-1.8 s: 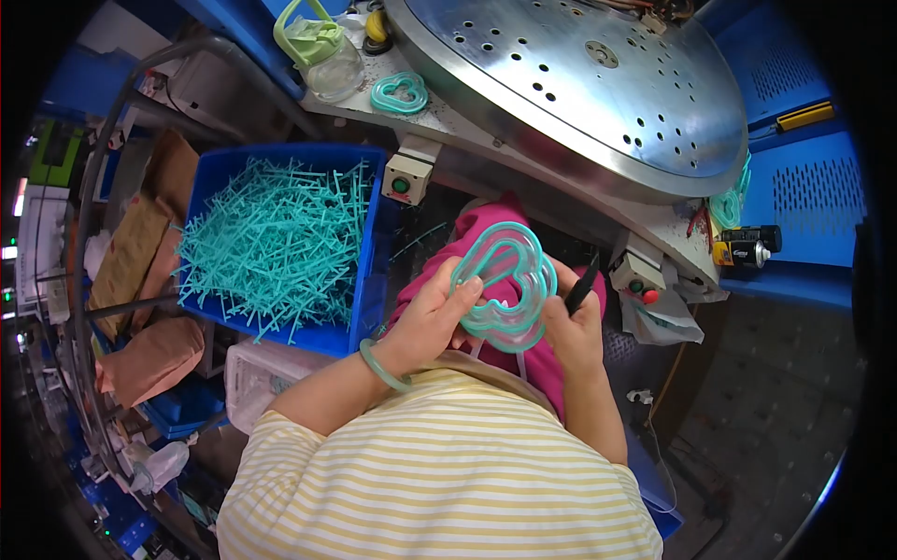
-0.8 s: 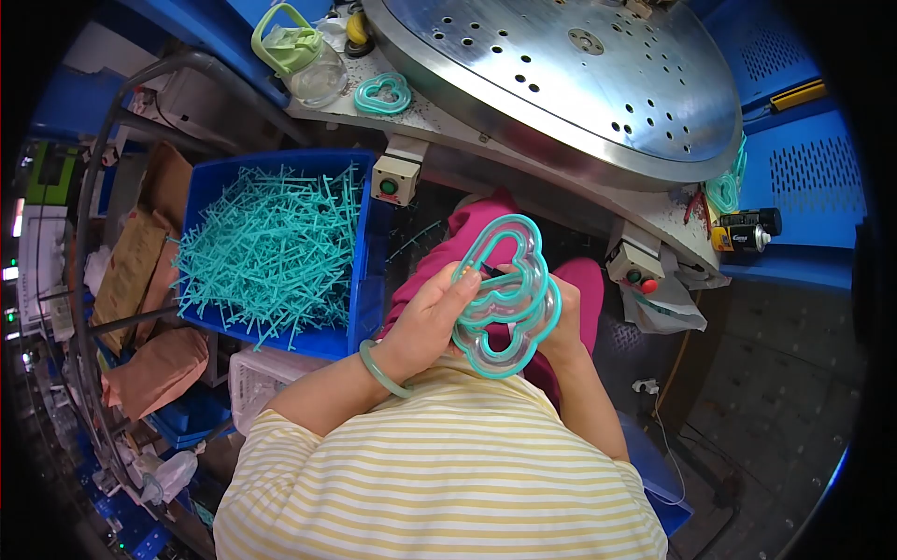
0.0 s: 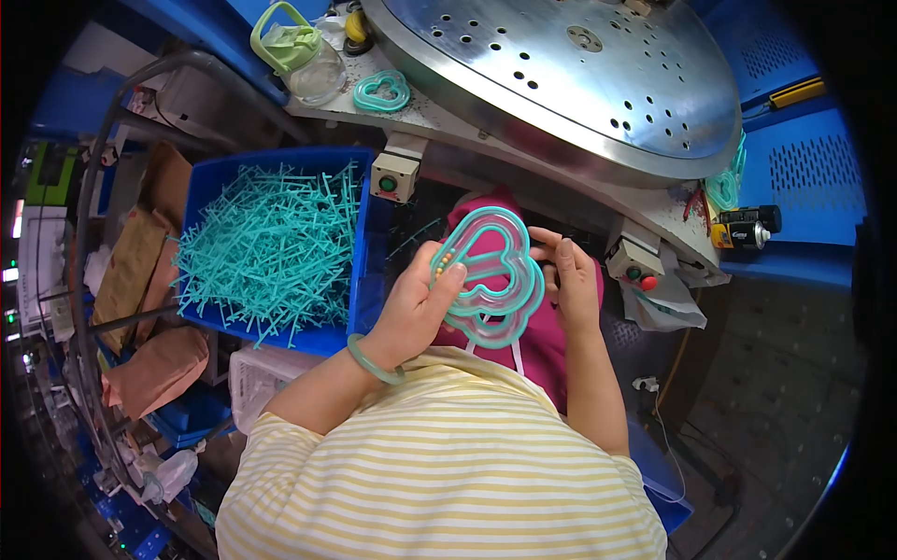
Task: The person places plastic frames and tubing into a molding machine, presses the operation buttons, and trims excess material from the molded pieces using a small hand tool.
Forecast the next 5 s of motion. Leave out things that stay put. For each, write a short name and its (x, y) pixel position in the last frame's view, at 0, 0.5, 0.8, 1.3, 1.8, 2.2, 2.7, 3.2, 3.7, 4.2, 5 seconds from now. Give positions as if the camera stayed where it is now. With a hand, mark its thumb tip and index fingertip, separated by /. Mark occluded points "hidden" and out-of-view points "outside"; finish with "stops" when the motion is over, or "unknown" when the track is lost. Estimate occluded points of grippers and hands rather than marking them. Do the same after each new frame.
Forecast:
pair of teal cloud-shaped plastic frames: (489, 276) (478, 270) (482, 282) (507, 285) (511, 288) (507, 285) (502, 304) (501, 306) (499, 298) (489, 278) (492, 287)
black trimming knife: hidden (537, 235) (546, 231) hidden hidden hidden (588, 263) hidden hidden hidden (537, 259)
left hand: (462, 269)/(467, 264) (451, 286)/(440, 253) (453, 276)/(497, 309) (457, 276)/(489, 305) (462, 276)/(497, 302) (457, 277)/(490, 304) (464, 275)/(499, 282) (459, 267)/(498, 286) (459, 269)/(495, 291) (460, 271)/(471, 251) (491, 333)/(502, 310)
right hand: (556, 241)/(536, 232) (494, 265)/(492, 226) (504, 269)/(492, 233) (524, 282)/(517, 267) (513, 300)/(510, 281) (521, 290)/(524, 274) (569, 274)/(527, 253) (514, 290)/(510, 277) (507, 291)/(510, 275) (551, 262)/(528, 251) (505, 282)/(497, 245)

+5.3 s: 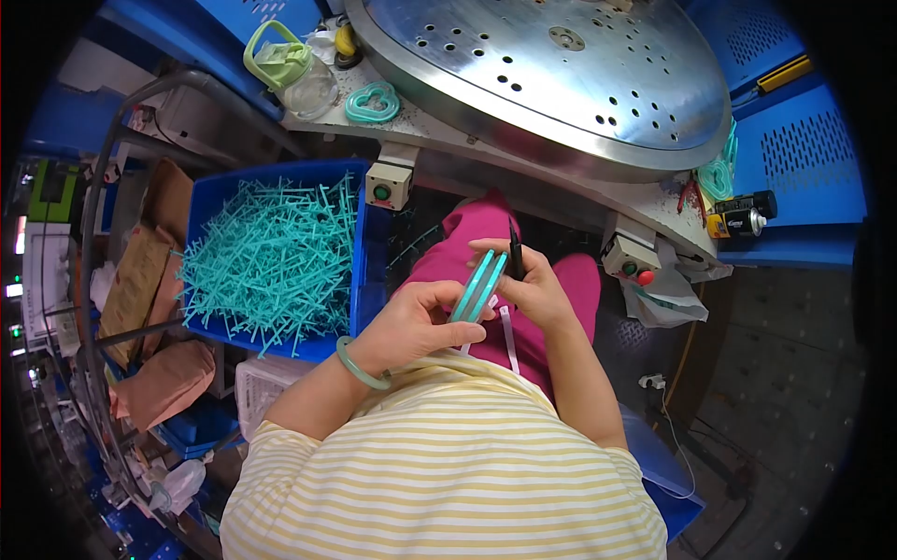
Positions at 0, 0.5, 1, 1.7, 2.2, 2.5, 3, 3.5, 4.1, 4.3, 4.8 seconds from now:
pair of teal cloud-shaped plastic frames: (478, 288) (465, 287) (468, 284) (464, 281) (296, 340) (267, 413) hidden hidden hidden hidden hidden
black trimming knife: (516, 253) (535, 248) (546, 259) (506, 268) (458, 224) (422, 229) (573, 251) outside (568, 481) (565, 477) (601, 497)
left hand: (481, 334)/(490, 313) (455, 323)/(466, 295) (452, 285)/(453, 262) (442, 274)/(469, 276) (276, 351)/(287, 334) (261, 419)/(265, 418) (282, 327)/(283, 322) (560, 287)/(559, 286) (546, 299)/(543, 300) (545, 301)/(541, 304) (568, 304)/(567, 306)
right hand: (485, 281)/(476, 246) (491, 291)/(486, 257) (493, 285)/(491, 252) (467, 295)/(479, 225) (430, 237)/(432, 252) (399, 240)/(403, 254) (549, 249)/(542, 257) (661, 549)/(657, 545) (569, 474)/(564, 488) (564, 473)/(561, 488) (561, 466)/(574, 481)

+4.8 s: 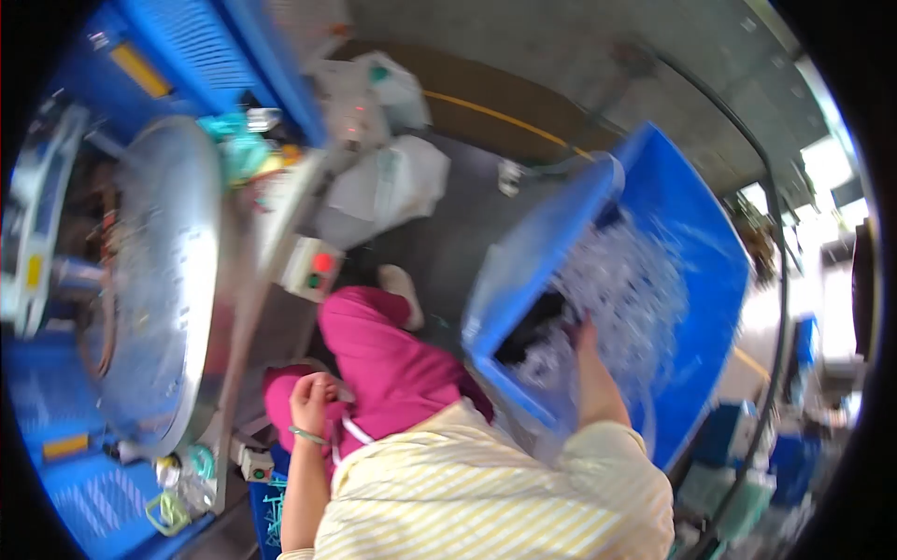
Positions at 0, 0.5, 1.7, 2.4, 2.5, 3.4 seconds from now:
black trimming knife: (608, 284) (642, 238) (235, 352) (254, 363) (256, 359) (273, 323)
clear cloud-shaped plastic frame: hidden hidden (228, 393) (252, 422) (254, 421) (262, 422)
clear cloud-shaped plastic frame: hidden hidden (225, 388) (250, 414) (252, 411) (272, 370)
right hand: (563, 325)/(588, 306) (624, 236)/(645, 230) (228, 391)/(217, 360) (247, 391)/(252, 384) (249, 386)/(255, 381) (262, 344)/(274, 345)

